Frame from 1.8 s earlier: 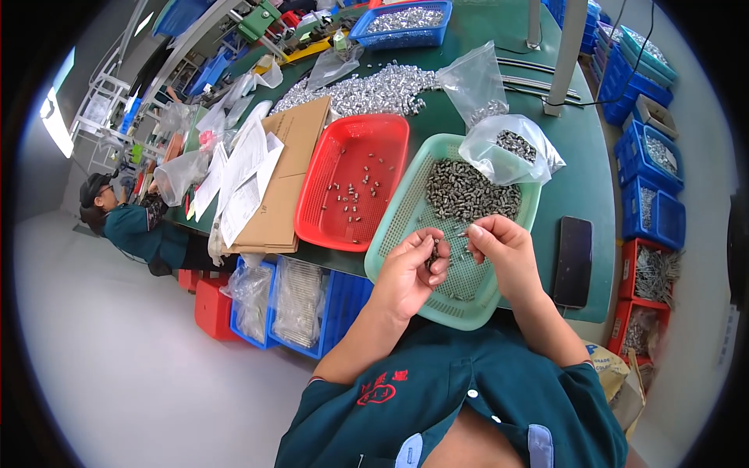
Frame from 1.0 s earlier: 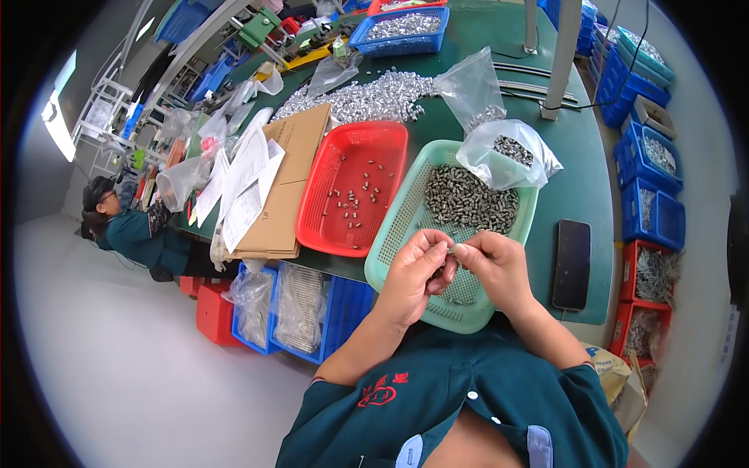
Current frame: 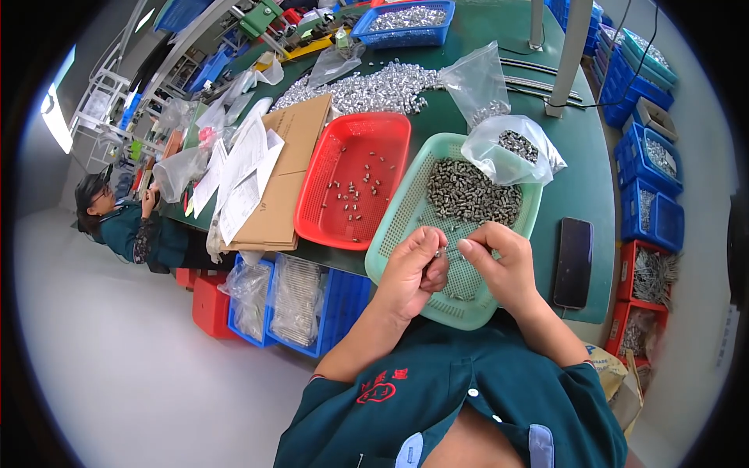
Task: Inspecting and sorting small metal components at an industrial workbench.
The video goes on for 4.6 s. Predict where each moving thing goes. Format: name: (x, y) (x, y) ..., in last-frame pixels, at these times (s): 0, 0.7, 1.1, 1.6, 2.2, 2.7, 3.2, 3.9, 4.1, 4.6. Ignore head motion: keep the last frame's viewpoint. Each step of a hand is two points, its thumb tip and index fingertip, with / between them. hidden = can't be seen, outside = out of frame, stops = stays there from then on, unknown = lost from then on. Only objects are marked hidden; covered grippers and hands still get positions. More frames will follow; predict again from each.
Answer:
thin metal gauge pin: (453, 249) (452, 246) (456, 241) (454, 241) (453, 242) (471, 219) (454, 248) (450, 251) (447, 245) (458, 235)
left hand: (428, 230)/(441, 243) (423, 227)/(442, 241) (420, 228)/(446, 225) (423, 232)/(434, 238) (446, 232)/(455, 232) (429, 241)/(432, 231) (436, 241)/(440, 237) (434, 235)/(438, 228) (440, 237)/(443, 230) (428, 233)/(437, 229)
right hand: (463, 245)/(470, 246) (461, 241)/(459, 247) (468, 233)/(465, 239) (467, 235)/(465, 240) (457, 248)/(463, 250) (481, 219)/(500, 230) (462, 243)/(471, 243) (458, 252)/(466, 252) (453, 251)/(464, 249) (472, 222)/(470, 239)

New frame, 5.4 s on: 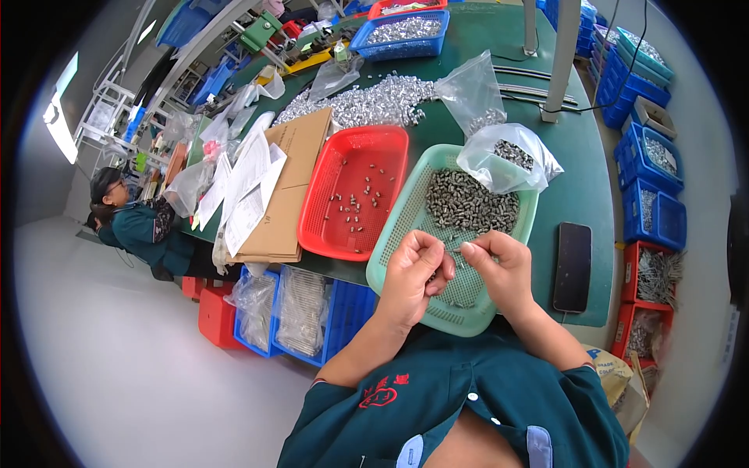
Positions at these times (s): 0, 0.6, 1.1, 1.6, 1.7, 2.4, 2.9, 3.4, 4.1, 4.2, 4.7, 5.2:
handful of small metal sleeves: (434, 273) (437, 266) (434, 268) (418, 269) (419, 269) (434, 268) (432, 264) (423, 267) (432, 271) (432, 271) (426, 258) (421, 259)
thin metal gauge pin: (456, 250) (454, 246) (454, 243) (463, 234) (464, 241) (453, 254) (458, 242) (457, 248) (451, 254) (452, 255) (457, 243) (466, 232)
left hand: (436, 243)/(436, 248) (437, 246)/(440, 244) (430, 243)/(443, 241) (419, 245)/(426, 245) (419, 245)/(429, 248) (435, 251)/(440, 250) (428, 238)/(443, 230) (415, 240)/(434, 241) (426, 238)/(448, 241) (427, 238)/(449, 241) (421, 236)/(433, 229) (417, 242)/(427, 244)
right hand: (464, 248)/(473, 253) (465, 239)/(466, 253) (462, 238)/(463, 254) (473, 233)/(490, 242) (469, 239)/(481, 245) (461, 254)/(470, 256) (473, 231)/(472, 251) (468, 239)/(467, 252) (460, 251)/(463, 259) (460, 252)/(465, 258) (470, 229)/(468, 250) (473, 230)/(484, 235)

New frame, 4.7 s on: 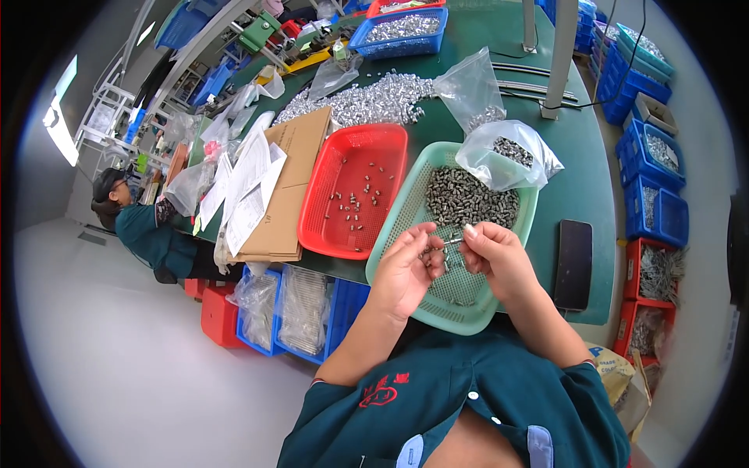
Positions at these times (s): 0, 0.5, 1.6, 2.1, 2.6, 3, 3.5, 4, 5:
handful of small metal sleeves: (426, 255) (421, 257) (436, 267) (440, 267) (440, 260) (441, 253) (445, 255) (439, 248) (425, 246)
thin metal gauge pin: (456, 240) (465, 229) (452, 255) (454, 257) (458, 251) (462, 242) (455, 253) (452, 254) (459, 247)
left hand: (421, 233)/(432, 226) (417, 239)/(427, 241) (432, 242)/(435, 249) (434, 245)/(437, 251) (429, 236)/(435, 243) (434, 243)/(443, 241) (441, 249)/(443, 246) (438, 245)/(443, 240) (432, 245)/(442, 214)
right hand: (470, 226)/(467, 247) (473, 227)/(484, 232) (465, 252)/(473, 256) (464, 253)/(471, 255) (468, 246)/(475, 251) (468, 238)/(472, 247) (464, 249)/(472, 249) stops

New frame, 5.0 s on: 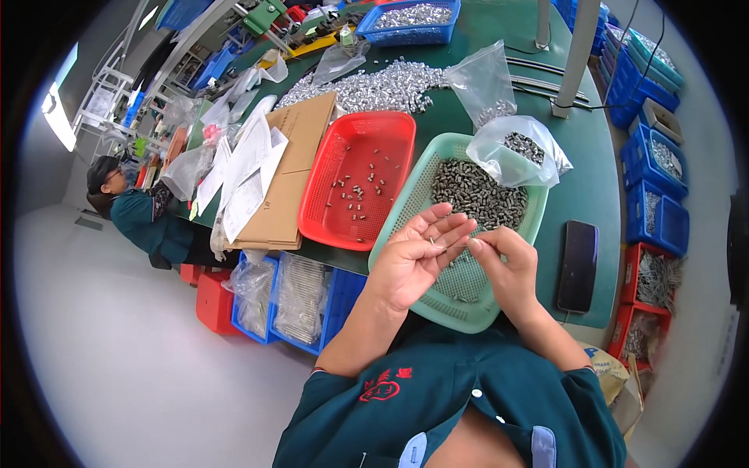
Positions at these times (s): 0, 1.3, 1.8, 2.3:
handful of small metal sleeves: (432, 241) (436, 243) (445, 246) (450, 241)
left hand: (439, 240)/(450, 208) (418, 211)/(449, 199) (421, 212)/(458, 208) (420, 215)/(453, 186)
right hand: (473, 243)/(476, 244) (475, 230)/(467, 240) (465, 240)/(463, 244) (475, 225)/(472, 240)

